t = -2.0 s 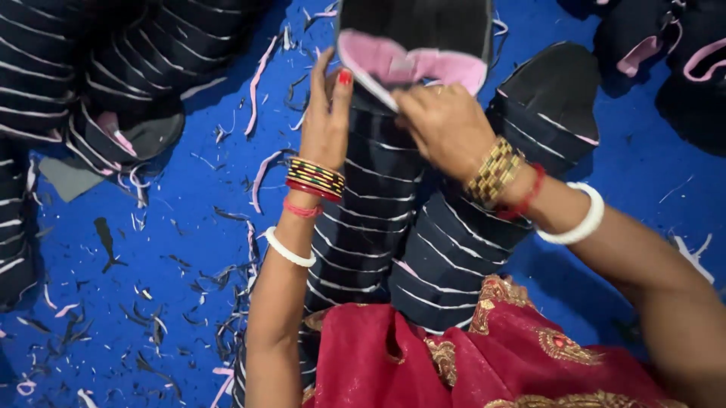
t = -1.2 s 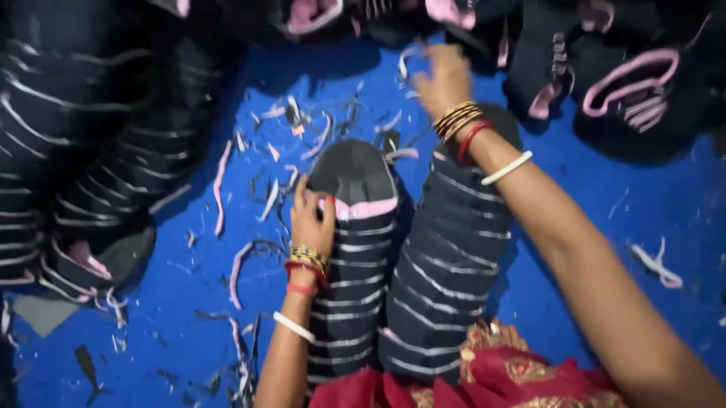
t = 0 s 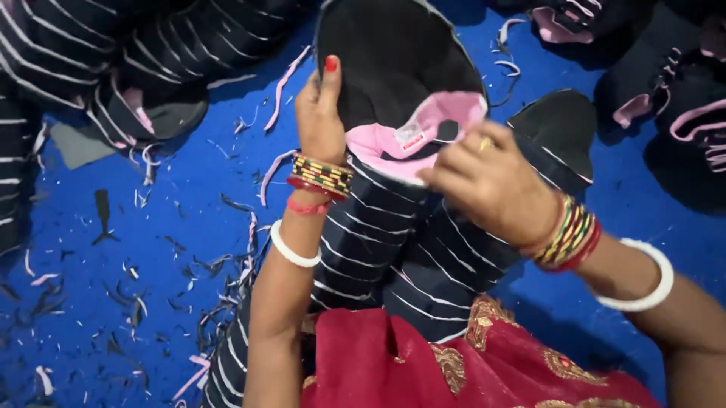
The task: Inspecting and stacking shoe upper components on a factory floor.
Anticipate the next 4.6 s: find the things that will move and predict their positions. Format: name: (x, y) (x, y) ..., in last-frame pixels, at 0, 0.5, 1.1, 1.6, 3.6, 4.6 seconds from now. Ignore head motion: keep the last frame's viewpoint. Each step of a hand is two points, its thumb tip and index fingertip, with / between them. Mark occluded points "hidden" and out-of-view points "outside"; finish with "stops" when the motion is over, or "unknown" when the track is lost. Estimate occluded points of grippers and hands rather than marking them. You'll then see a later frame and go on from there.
navy shoe upper with pink lining: (399, 91) (406, 164) (560, 136) (576, 118) stops
navy shoe upper with pink lining: hidden hidden hidden outside (461, 87) (461, 87)
navy shoe upper with pink lining: hidden hidden hidden hidden outside (419, 66)
left hand: (333, 62)/(351, 74) (369, 66)/(375, 65) (370, 95)/(366, 55) (379, 113)/(384, 87) (424, 119)/(415, 87) (348, 35)/(367, 52)
right hand: (444, 185)/(425, 166) (455, 242)/(429, 230) (541, 155)/(534, 149) outside outside (463, 125)/(433, 113)

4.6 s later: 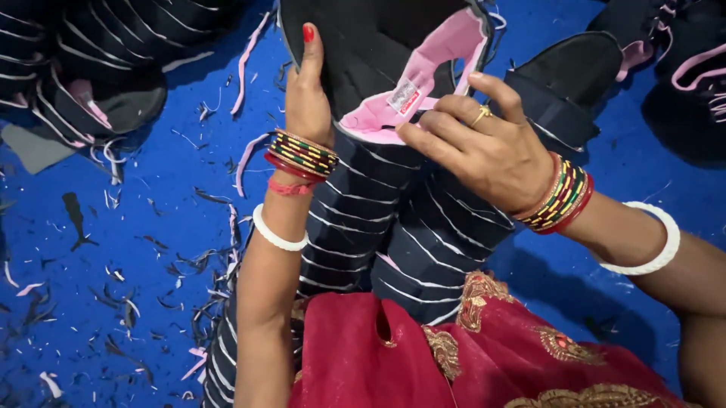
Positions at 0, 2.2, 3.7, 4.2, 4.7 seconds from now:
navy shoe upper with pink lining: (386, 62) (605, 78) stops
navy shoe upper with pink lining: hidden (589, 26) (423, 86) (442, 67) (442, 67)
navy shoe upper with pink lining: (694, 100) (694, 100) (694, 100) outside (655, 118)
left hand: (303, 34)/(332, 44) (421, 96)/(414, 50) (382, 88)/(362, 52) (412, 114)/(406, 86) (416, 97)/(411, 66)
right hand: (436, 133)/(400, 123) outside (396, 122)/(392, 112) (703, 64)/(716, 67) unknown

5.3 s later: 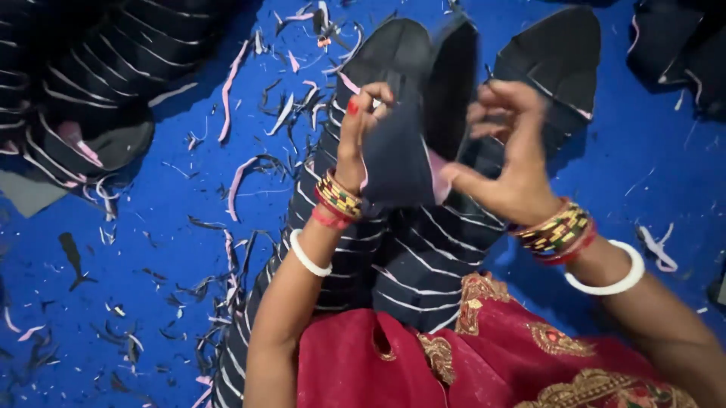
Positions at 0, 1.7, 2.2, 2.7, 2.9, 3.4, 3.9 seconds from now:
navy shoe upper with pink lining: (420, 125) (412, 59) (444, 39) stops
navy shoe upper with pink lining: hidden hidden hidden hidden (396, 37) (404, 74) (555, 56)
left hand: (356, 100)/(388, 93) (373, 109)/(343, 60) (385, 128)/(365, 85) (427, 110)/(381, 25) (351, 74)/(350, 47) (353, 65)/(345, 70) (355, 74)/(388, 72)
right hand: (452, 170)/(479, 121) (376, 125)/(372, 114) unknown

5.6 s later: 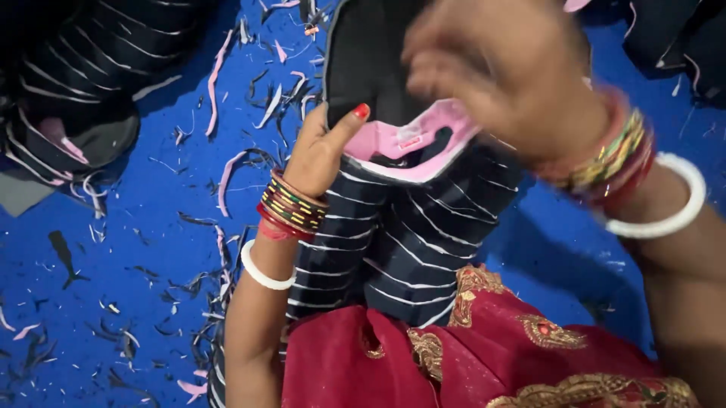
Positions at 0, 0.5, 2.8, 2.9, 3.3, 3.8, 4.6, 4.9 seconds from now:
navy shoe upper with pink lining: (397, 91) (563, 43) hidden hidden hidden hidden hidden hidden
left hand: (363, 116)/(371, 110) (341, 101)/(368, 94) (289, 85)/(326, 81) (299, 85)/(334, 83) (330, 100)/(358, 103) (341, 113)/(356, 107) (356, 111)/(364, 94) (359, 112)/(369, 101)

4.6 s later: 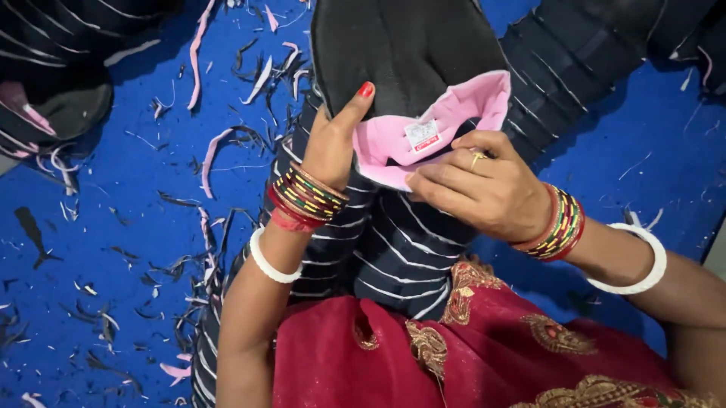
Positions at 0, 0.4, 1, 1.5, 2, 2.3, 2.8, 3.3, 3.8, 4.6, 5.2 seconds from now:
navy shoe upper with pink lining: (420, 14) (420, 14) (420, 14) (420, 14) (420, 14) (420, 14) (420, 14) (420, 14) outside outside (341, 36)
navy shoe upper with pink lining: (411, 85) (417, 82) (654, 25) (604, 3) (576, 0) (548, 4) (495, 33) (475, 60) (506, 45) (472, 53) (427, 81)
shorter stack of nested shoe uppers: (488, 153) (488, 153) (486, 167) (470, 156) (430, 165) (412, 162) (369, 202) (375, 195) (409, 185) (392, 158) (379, 160)
longer stack of nested shoe uppers: (318, 244) (318, 244) (318, 244) (318, 244) (318, 244) (318, 244) (318, 244) (318, 244) (290, 205) (262, 156) (305, 169)
left hand: (365, 89)/(373, 70) (369, 91)/(379, 78) (397, 244)/(391, 254) (339, 272)/(341, 272) (320, 294)/(319, 287) (303, 303)/(300, 294) (255, 314)/(252, 301) (272, 312)/(268, 305) (397, 20)/outside (400, 52)/(354, 2) outside
right hand: (424, 193)/(411, 176) (417, 197)/(411, 178) (633, 27)/(630, 12) (561, 28)/(579, 9) (520, 52)/(542, 27) (497, 40)/(509, 14) (428, 85)/(438, 74) (417, 119)/(420, 87) (445, 119)/(463, 76) (419, 113)/(430, 87) outside

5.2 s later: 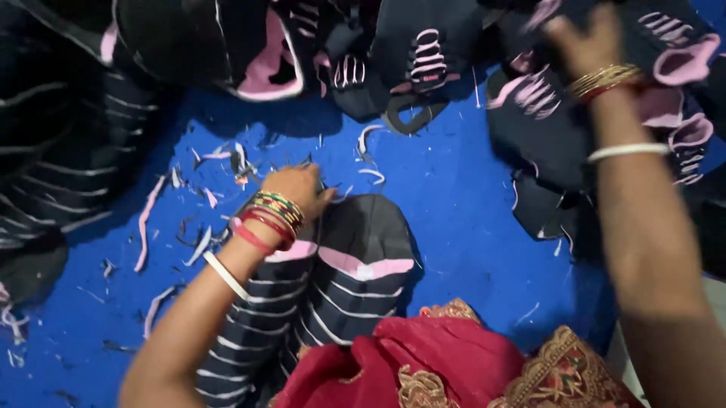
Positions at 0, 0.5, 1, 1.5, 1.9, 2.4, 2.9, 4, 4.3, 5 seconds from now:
navy shoe upper with pink lining: (284, 221) (262, 222) (262, 222) (262, 222) (262, 222) (262, 222) hidden hidden hidden hidden
longer stack of nested shoe uppers: (244, 329) (183, 337) stops
navy shoe upper with pink lining: (567, 34) (390, 122) (392, 131) (380, 147) (366, 154) (317, 159) (287, 208) hidden hidden hidden
navy shoe upper with pink lining: hidden hidden hidden (289, 147) (289, 147) (289, 147) (289, 147) (265, 185) (285, 200) (294, 197)
left hand: (335, 191)/(314, 178) (363, 140)/(354, 113) (334, 116)/(332, 142) (198, 82)/(200, 85) (255, 187)/(231, 160) (247, 230)/(243, 210) (249, 224)/(258, 215) (247, 218)/(242, 208) (269, 217)/(265, 194) (286, 216)/(275, 216)
right hand: (550, 26)/(597, 4) (378, 209)/(375, 188) (387, 211)/(380, 185) (396, 213)/(383, 204) (375, 225)/(361, 204) (317, 232)/(305, 204) (258, 261)/(258, 244) (255, 238)/(261, 218) (275, 239)/(282, 227) (454, 168)/(450, 165)

